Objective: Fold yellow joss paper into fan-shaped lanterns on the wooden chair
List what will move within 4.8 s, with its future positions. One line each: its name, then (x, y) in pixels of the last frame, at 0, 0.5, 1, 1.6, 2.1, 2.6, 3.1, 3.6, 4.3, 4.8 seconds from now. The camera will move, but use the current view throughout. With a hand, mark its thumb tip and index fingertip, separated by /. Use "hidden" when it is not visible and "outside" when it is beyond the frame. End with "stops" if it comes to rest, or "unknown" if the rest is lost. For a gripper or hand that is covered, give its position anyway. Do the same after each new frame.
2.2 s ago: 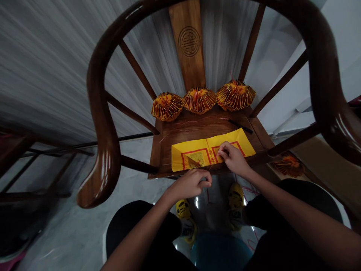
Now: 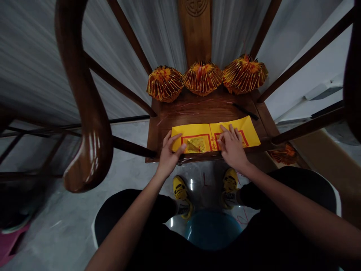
stack of folded yellow joss paper: (213, 138) (213, 135) (212, 135) (208, 139) (199, 142) (195, 145) (197, 145) (196, 145) (199, 147) (204, 139)
left hand: (184, 144)/(182, 136) (183, 144)/(185, 141) (187, 141)/(194, 133) (215, 155)/(216, 131) (215, 156)/(216, 134) (216, 157)/(216, 131) (220, 158)/(221, 133) (225, 161)/(220, 130) (175, 145)/(174, 134) (174, 133)/(177, 128)
right hand: (218, 141)/(218, 142) (216, 142)/(212, 140) (215, 142)/(209, 135) (214, 145)/(214, 147) (233, 133)/(237, 119) (228, 133)/(231, 121) (243, 117)/(234, 107) (220, 137)/(216, 122) (229, 131)/(226, 119) (232, 130)/(231, 114)

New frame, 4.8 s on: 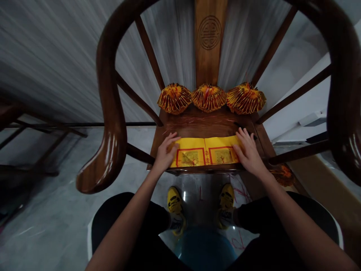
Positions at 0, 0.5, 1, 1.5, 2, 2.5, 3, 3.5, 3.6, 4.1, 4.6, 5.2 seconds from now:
stack of folded yellow joss paper: (206, 152) (206, 154) (208, 155) (205, 149) (204, 147) (204, 145) (206, 147) (207, 148) (207, 148) (207, 148) (207, 148) (209, 151)
thin red string: (206, 151) (206, 151) (206, 151) (206, 151) (207, 152) (208, 154) (210, 156) (210, 158) (211, 159) (212, 158) stops
left hand: (178, 143)/(181, 139) (183, 151)/(185, 141) (183, 151)/(187, 144) (206, 164)/(206, 152) (203, 160)/(204, 158) (199, 156)/(201, 154) (200, 160)/(202, 161) (202, 167)/(204, 168) (202, 167)/(204, 168) (201, 165)/(202, 167) (196, 165)/(199, 169) (200, 152)/(200, 151)
right hand: (233, 146)/(232, 132) (228, 156)/(224, 141) (229, 156)/(226, 143) (217, 151)/(214, 142) (210, 162)/(208, 160) (210, 161)/(210, 154) (215, 155)/(211, 156) (211, 160)/(208, 161) (208, 160)/(209, 161) (210, 155)/(211, 160) (210, 154)/(209, 156) (238, 131)/(231, 145)

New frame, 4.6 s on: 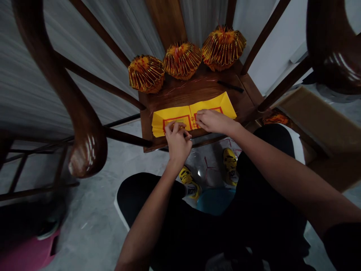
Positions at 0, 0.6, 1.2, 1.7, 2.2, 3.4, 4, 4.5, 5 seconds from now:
left hand: (187, 136)/(190, 138) (184, 121)/(184, 121) (189, 128)/(187, 130) (194, 125)/(194, 126) (193, 126)/(191, 126) (187, 124)/(190, 125) (187, 131)/(193, 132) (189, 124)/(191, 126) (195, 127)/(197, 131)
right hand: (196, 121)/(198, 124) (215, 86)/(213, 105) (202, 123)/(204, 123) (199, 121)/(198, 122) (197, 121)/(199, 123) (191, 117)/(199, 120) (198, 120)/(199, 122) (194, 118)/(199, 122) (186, 118)/(189, 118)

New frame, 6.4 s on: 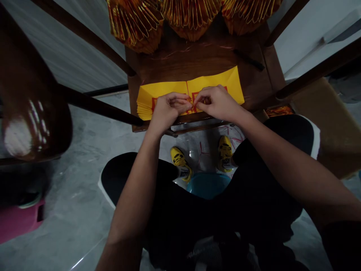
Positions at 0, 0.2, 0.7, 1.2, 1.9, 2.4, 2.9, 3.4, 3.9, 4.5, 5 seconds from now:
thin red string: (191, 102) (191, 102) (190, 102) (191, 101) (187, 102) (188, 104) (189, 107) (185, 110) (187, 105) (186, 103) (186, 102)
left hand: (192, 108)/(190, 101) (194, 112)/(192, 102) (196, 111)/(192, 103) (191, 107)/(191, 106) (187, 106)/(187, 107) (189, 108)/(188, 107) (189, 108)/(189, 105) (190, 107)/(186, 103) (187, 109)/(185, 102) (183, 110)/(185, 104) (182, 108)/(182, 104)
right hand: (194, 104)/(194, 109) (192, 105)/(193, 109) (193, 105)/(193, 109) (194, 104)/(194, 109) (191, 112)/(191, 115) (191, 114)/(191, 119) (198, 113)/(193, 116) (184, 111)/(188, 110) (187, 109)/(189, 110) (184, 108)/(189, 109) (186, 100)/(193, 102)

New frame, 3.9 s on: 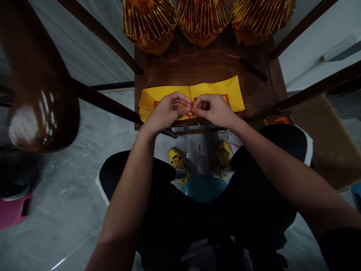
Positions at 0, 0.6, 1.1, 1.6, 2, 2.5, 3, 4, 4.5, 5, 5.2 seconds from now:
thin red string: (192, 108) (192, 105) (191, 105) (193, 102) (195, 106) (196, 108) (196, 109) (197, 110) (198, 109) stops
left hand: (192, 111)/(190, 104) (188, 112)/(190, 106) (187, 110)/(187, 107) (190, 94)/(190, 103) (193, 116)/(191, 113) (194, 119)/(194, 122) (193, 122)/(196, 118) (196, 128)/(198, 134) (198, 126)/(201, 129) (197, 116)/(202, 116) (196, 115)/(199, 113)
right hand: (192, 111)/(193, 112) (189, 110)/(194, 111) (192, 102)/(198, 105) (194, 99)/(202, 105) (195, 101)/(204, 107) (195, 101)/(205, 107) (199, 100)/(202, 103) (199, 100)/(204, 104) stops

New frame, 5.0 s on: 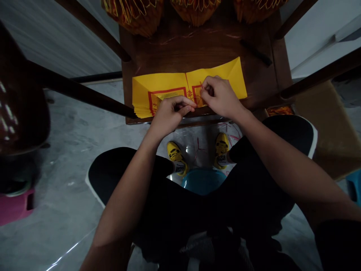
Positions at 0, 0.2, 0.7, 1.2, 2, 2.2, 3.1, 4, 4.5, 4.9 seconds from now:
thin red string: (195, 99) (194, 98) (195, 103) (192, 109) (191, 102) (191, 102) (191, 101) (190, 106) (190, 111) (190, 107)
left hand: (192, 108)/(197, 108) (190, 107)/(194, 105) (189, 107)/(191, 101) (188, 106)/(191, 102) (190, 110)/(191, 103) (188, 109)/(191, 102) (196, 104)/(194, 107) (191, 97)/(192, 102) (190, 104)/(189, 101) (192, 105)/(189, 102)
right hand: (194, 91)/(201, 95) (194, 92)/(200, 95) (198, 108)/(204, 109) (200, 124)/(198, 127) (190, 101)/(191, 104) (191, 98)/(191, 102) (191, 100)/(188, 102) (191, 113)/(195, 111) (188, 122)/(190, 122) (194, 102)/(196, 104)

